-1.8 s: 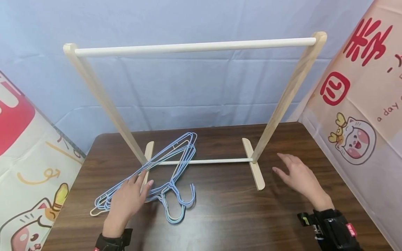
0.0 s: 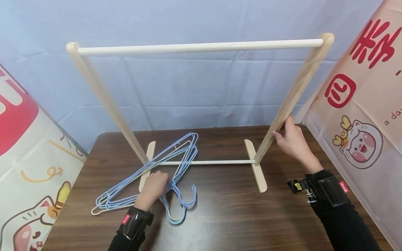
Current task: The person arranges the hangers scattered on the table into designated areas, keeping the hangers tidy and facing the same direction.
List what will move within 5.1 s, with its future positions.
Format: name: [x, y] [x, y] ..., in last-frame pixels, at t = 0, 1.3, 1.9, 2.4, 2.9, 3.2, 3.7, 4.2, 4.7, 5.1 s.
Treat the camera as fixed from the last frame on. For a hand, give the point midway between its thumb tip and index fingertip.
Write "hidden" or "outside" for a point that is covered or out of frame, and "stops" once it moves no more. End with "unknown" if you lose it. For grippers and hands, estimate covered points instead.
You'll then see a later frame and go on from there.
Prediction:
light blue wire hanger: [161, 168] [163, 161] [164, 159] [165, 160] [171, 154] [186, 144] [200, 136] [220, 127] [225, 121] [227, 124]
left hand: [169, 184] [172, 174] [166, 171] [167, 169] [173, 156] [185, 147] [204, 129] [229, 109] [234, 99] [237, 96]

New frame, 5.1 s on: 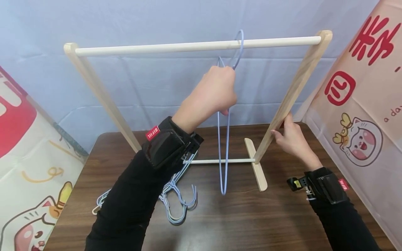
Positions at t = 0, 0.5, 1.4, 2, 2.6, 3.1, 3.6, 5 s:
left hand: [233, 94] [231, 98] [229, 99] [228, 100] [197, 112] [173, 141] [168, 166] [171, 178]

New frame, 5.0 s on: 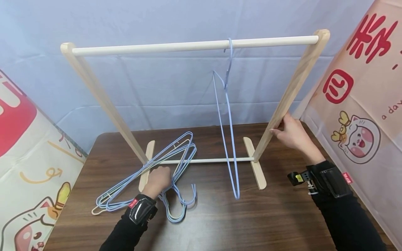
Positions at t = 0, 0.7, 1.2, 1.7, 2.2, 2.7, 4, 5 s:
light blue wire hanger: [160, 168] [157, 167] [156, 166] [154, 165] [154, 166] [154, 161] [174, 133] [196, 122]
left hand: [172, 178] [171, 173] [167, 169] [164, 166] [159, 163] [157, 153] [175, 120] [200, 99]

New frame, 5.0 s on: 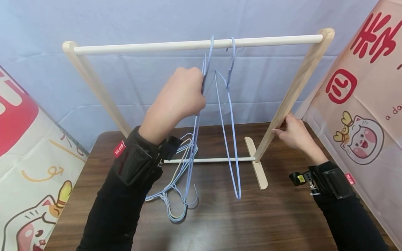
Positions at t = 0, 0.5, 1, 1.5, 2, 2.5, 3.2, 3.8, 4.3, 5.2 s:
light blue wire hanger: [198, 122] [205, 118] [208, 120] [211, 123] [216, 125] [220, 126] stops
left hand: [202, 98] [211, 91] [217, 90] [220, 93] [221, 93] [219, 93] [202, 112] [185, 131] [176, 151] [169, 184]

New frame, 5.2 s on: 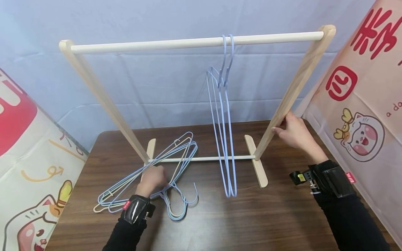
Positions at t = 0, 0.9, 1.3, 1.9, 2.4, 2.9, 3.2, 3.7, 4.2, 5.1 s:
light blue wire hanger: [158, 169] [157, 171] [154, 172] [153, 175] [151, 174] [150, 174] [150, 175] [151, 176] [154, 175] [157, 167]
left hand: [170, 184] [170, 187] [169, 187] [170, 183] [169, 180] [164, 177] [161, 176] [161, 172] [161, 170] [160, 160]

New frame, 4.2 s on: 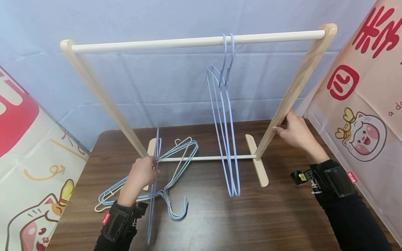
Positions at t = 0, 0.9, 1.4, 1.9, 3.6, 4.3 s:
light blue wire hanger: [155, 175] [158, 166] [164, 157] [177, 143] hidden [203, 117]
left hand: [161, 170] [161, 159] [167, 149] [179, 136] unknown

